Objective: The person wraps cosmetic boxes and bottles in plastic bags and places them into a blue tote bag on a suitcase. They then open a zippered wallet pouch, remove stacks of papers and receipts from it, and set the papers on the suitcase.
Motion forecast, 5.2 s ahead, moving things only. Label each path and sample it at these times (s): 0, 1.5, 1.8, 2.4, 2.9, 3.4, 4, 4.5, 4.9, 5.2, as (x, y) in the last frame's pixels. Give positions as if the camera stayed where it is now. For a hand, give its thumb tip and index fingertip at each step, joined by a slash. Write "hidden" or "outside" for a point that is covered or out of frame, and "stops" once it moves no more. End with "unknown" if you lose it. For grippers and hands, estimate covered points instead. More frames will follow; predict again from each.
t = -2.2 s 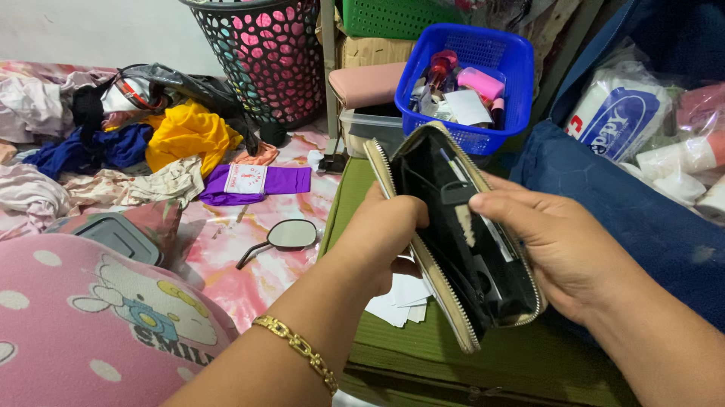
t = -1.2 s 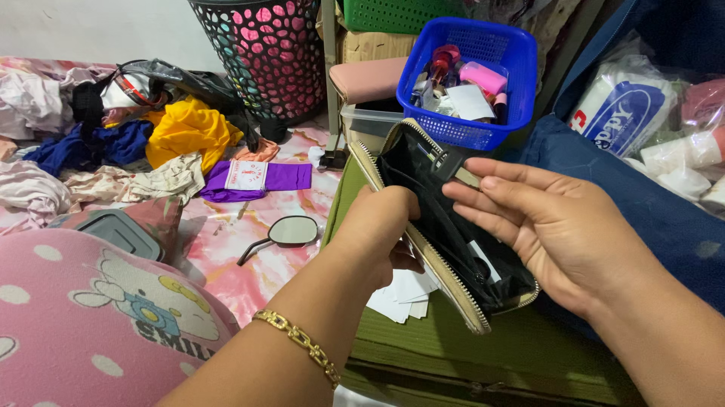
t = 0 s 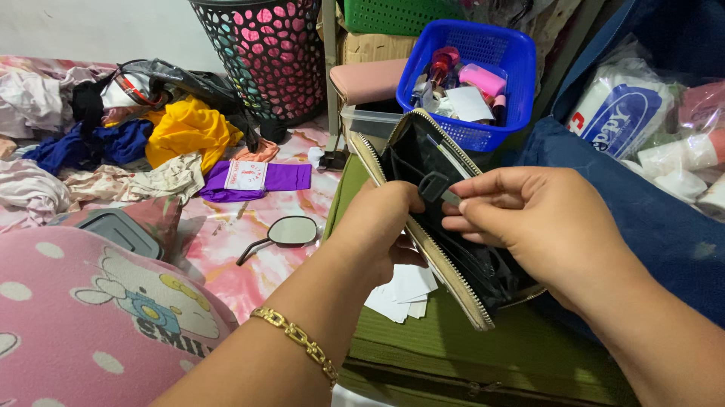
iridescent beige zippered wallet: (442, 220) (456, 227) (456, 227) (460, 227) (457, 224) (424, 182) (418, 176) (420, 180) (436, 184) (435, 182)
key with black head: (443, 192) (454, 208) (451, 207) (459, 199) hidden hidden hidden hidden hidden hidden
left hand: (419, 199)/(414, 188) (428, 206)/(422, 189) (429, 206)/(422, 188) (428, 204)/(426, 187) (427, 201)/(424, 186) (394, 176)/(392, 164) (385, 171)/(392, 169) (391, 170)/(396, 171) (388, 171)/(395, 173) (379, 164)/(403, 163)
right hand: (461, 198)/(454, 197) (462, 221)/(464, 211) (467, 205)/(459, 208) (495, 200)/(471, 204) (485, 196)/(474, 187) (478, 232)/(475, 198) (468, 254)/(473, 236) (469, 231)/(479, 220) (494, 213)/(504, 211) (504, 206)/(517, 211)

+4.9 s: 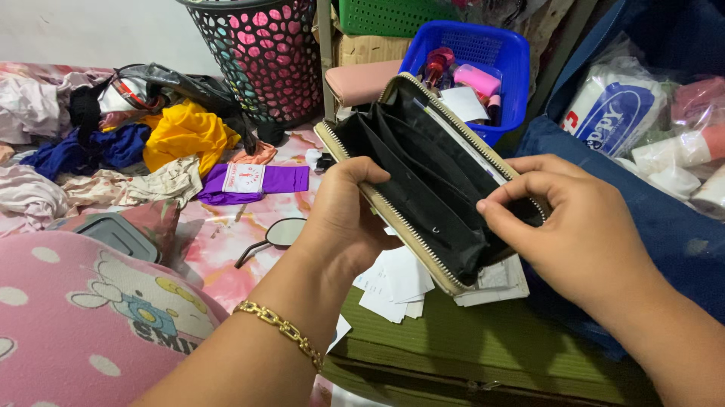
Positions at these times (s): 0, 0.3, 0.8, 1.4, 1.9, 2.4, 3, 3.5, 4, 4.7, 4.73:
iridescent beige zippered wallet: (431, 184) (430, 183) (438, 183) (444, 135) (438, 144) (446, 161) (448, 179) (448, 179) (448, 182) (441, 192) (441, 193)
left hand: (383, 172)/(391, 174) (374, 165)/(398, 164) (436, 165)/(415, 148) (489, 214)/(388, 111) (390, 156)/(414, 155) (390, 152)/(424, 162) (384, 140)/(418, 157) (383, 138)/(410, 179) (375, 137)/(401, 195) (400, 183)/(437, 158) (399, 182)/(436, 159)
right hand: (489, 212)/(498, 211) (498, 206)/(512, 210) (478, 203)/(488, 211) (493, 157)/(477, 176) (446, 173)/(464, 180) (454, 196)/(455, 168) (433, 204)/(434, 188) (443, 186)/(436, 181) (456, 186)/(459, 181) (463, 160)/(468, 151) (463, 160)/(469, 153)

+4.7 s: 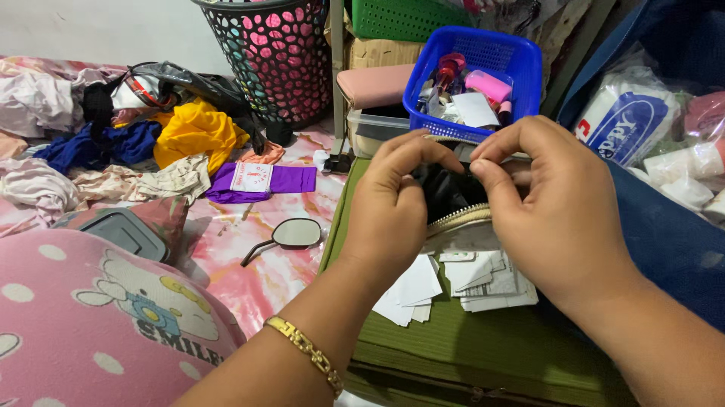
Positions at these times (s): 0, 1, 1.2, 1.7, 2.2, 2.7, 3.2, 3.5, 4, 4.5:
iridescent beige zippered wallet: (453, 198) (442, 247) (448, 249) (448, 249) (450, 216) (375, 188) (368, 215) stops
small stack of white paper slips: (408, 288) (408, 288) (408, 288) (408, 288) (408, 288) (408, 288) (389, 278) (377, 278) (374, 276) (383, 280)
left hand: (410, 186)/(449, 164) (404, 276)/(397, 264) (393, 275)/(385, 265) (403, 239)/(391, 216) (387, 192)/(382, 198) (326, 172)/(316, 172) (321, 201)/(316, 207) (322, 202)/(321, 210) (322, 202)/(314, 206) (325, 201)/(313, 201)
right hand: (476, 165)/(483, 158) (443, 254)/(454, 255) (497, 233)/(508, 235) (504, 237)/(526, 214) (514, 225)/(546, 193) (426, 274)/(447, 238) (390, 285)/(414, 230) (372, 295)/(405, 229) (369, 295)/(410, 230) (387, 277)/(408, 241)

